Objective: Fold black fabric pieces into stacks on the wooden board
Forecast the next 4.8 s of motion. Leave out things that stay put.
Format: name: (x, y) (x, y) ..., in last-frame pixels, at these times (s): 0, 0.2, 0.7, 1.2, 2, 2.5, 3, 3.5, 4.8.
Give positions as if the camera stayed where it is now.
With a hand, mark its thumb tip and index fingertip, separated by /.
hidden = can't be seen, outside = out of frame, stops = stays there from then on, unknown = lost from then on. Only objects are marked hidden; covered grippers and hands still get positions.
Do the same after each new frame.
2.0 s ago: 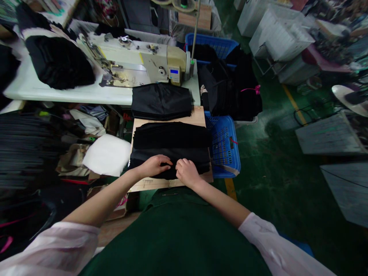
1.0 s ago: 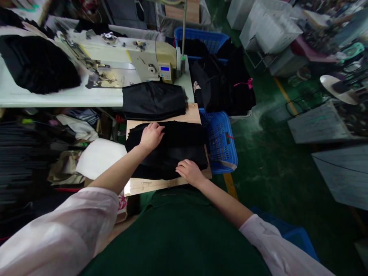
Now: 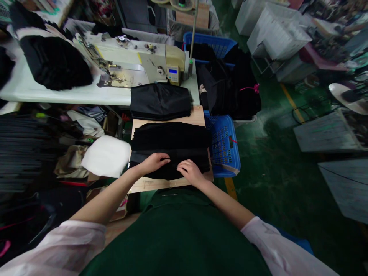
stack of black fabric pieces: (171, 136) (171, 136) (171, 136) (171, 136) (171, 136) (171, 136) (171, 136) (171, 136) (160, 123)
black fabric piece: (171, 163) (171, 163) (172, 163) (172, 163) (172, 137) (171, 136) (171, 136) (171, 136) hidden
black fabric piece: hidden hidden hidden hidden (170, 164) (170, 164) (171, 164) (172, 162) (166, 132)
left hand: (170, 160)/(171, 162) (170, 161)/(170, 162) (168, 173)/(172, 168) (169, 169)/(172, 170) (170, 134)/(174, 130) (173, 162)/(176, 160) (172, 158)/(171, 160) (170, 160)/(171, 161) (168, 138)/(169, 135)
right hand: (177, 169)/(177, 170) (179, 168)/(177, 170) (178, 174)/(178, 171) (181, 167)/(179, 169) (180, 174)/(179, 168) (183, 168)/(182, 168) (177, 174)/(176, 170) (183, 159)/(180, 160) (170, 138)/(173, 119)

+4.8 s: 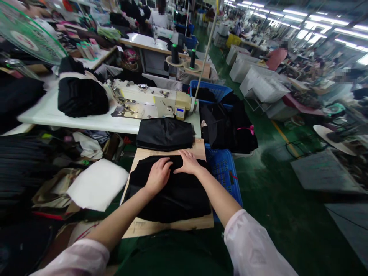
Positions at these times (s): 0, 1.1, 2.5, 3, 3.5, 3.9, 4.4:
stack of black fabric pieces: (171, 167) (166, 173) (157, 185) (153, 188) (154, 190) (158, 188) (163, 154)
left hand: (172, 173)/(174, 170) (167, 196)/(170, 188) (157, 189)/(163, 183) unknown
right hand: (174, 172)/(178, 152) (183, 189)/(176, 179) (180, 203)/(171, 193) (168, 213)/(166, 198) (169, 228)/(164, 196) (175, 199)/(169, 188) (177, 144)/(175, 137)

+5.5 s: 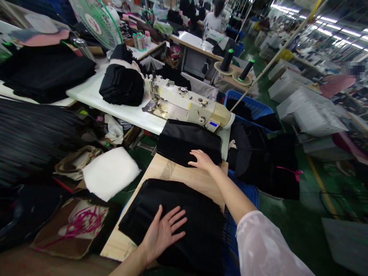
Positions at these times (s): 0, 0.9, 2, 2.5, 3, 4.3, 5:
black fabric piece: (175, 219) (175, 219) (175, 219) (175, 219) (175, 219) (182, 220) (182, 223)
left hand: (166, 207)/(180, 206) (164, 206)/(180, 207) (165, 206)/(181, 208) (165, 206)/(181, 208) (168, 206)/(182, 208) (183, 231)/(180, 225) (178, 259)/(178, 250)
right hand: (188, 164)/(188, 153) (195, 137)/(193, 132) (189, 161)/(186, 159) (188, 158)/(189, 161) (189, 152)/(188, 147) (201, 246)/(198, 242) (186, 262)/(185, 255)

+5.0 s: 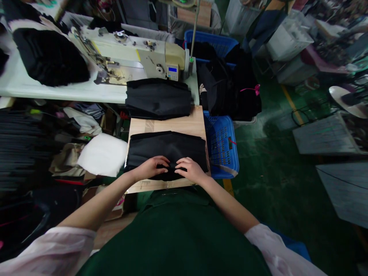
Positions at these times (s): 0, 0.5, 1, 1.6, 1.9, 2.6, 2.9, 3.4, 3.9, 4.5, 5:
black fabric piece: (167, 155) (167, 155) (167, 155) (167, 154) (168, 155) (167, 155) (167, 155) (167, 153) (169, 140) stops
left hand: (169, 171)/(169, 169) (168, 166)/(169, 167) (169, 164)/(166, 166) (166, 169)/(169, 171) (167, 170)/(170, 171) (165, 164)/(166, 165) (166, 164)/(168, 167) (169, 159)/(170, 159) (168, 135)/(173, 131) (167, 168)/(168, 165) (167, 154)/(168, 155)
right hand: (176, 172)/(175, 170) (176, 163)/(177, 165) (173, 174)/(171, 170) (177, 174)/(173, 171) (177, 172)/(175, 168) (173, 171)/(170, 168) (173, 171)/(175, 174) (175, 177)/(174, 170) (178, 174)/(175, 171) (180, 164)/(179, 166) (175, 171)/(174, 169)

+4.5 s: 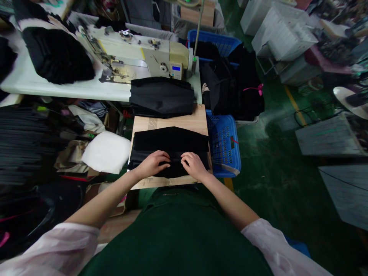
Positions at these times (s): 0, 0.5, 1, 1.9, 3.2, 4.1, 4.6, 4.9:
black fabric piece: (171, 163) (170, 157) (171, 157) (171, 134) (168, 139) stops
left hand: (169, 164)/(170, 162) (170, 151)/(170, 152) (171, 157)/(173, 156) (170, 128)/(171, 127) (166, 160)/(166, 161) (164, 170)/(168, 169) (164, 167)/(166, 170) (167, 168)/(167, 168)
right hand: (183, 161)/(182, 163) (177, 168)/(176, 166) (180, 154)/(177, 153) (178, 164)/(176, 161) (173, 173)/(171, 170) (174, 174)/(174, 174) (176, 170)/(176, 174) (178, 167)/(176, 167)

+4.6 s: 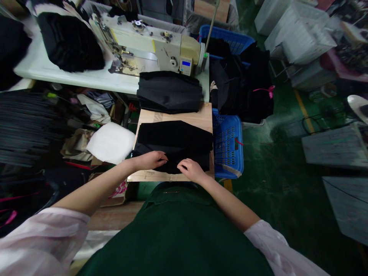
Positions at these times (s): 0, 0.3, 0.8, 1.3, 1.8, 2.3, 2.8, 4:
black fabric piece: (173, 160) (173, 159) (175, 147) (176, 134) (175, 135) (175, 135) (175, 135) hidden
black fabric piece: hidden hidden hidden (171, 158) (172, 159) (173, 160) (172, 157) (174, 135)
left hand: (167, 162)/(168, 165) (169, 163)/(169, 164) (172, 144)/(177, 144) (174, 131)/(179, 123) (168, 157)/(169, 158) (168, 162)/(171, 161) (168, 155)/(172, 156) (172, 159)/(170, 162)

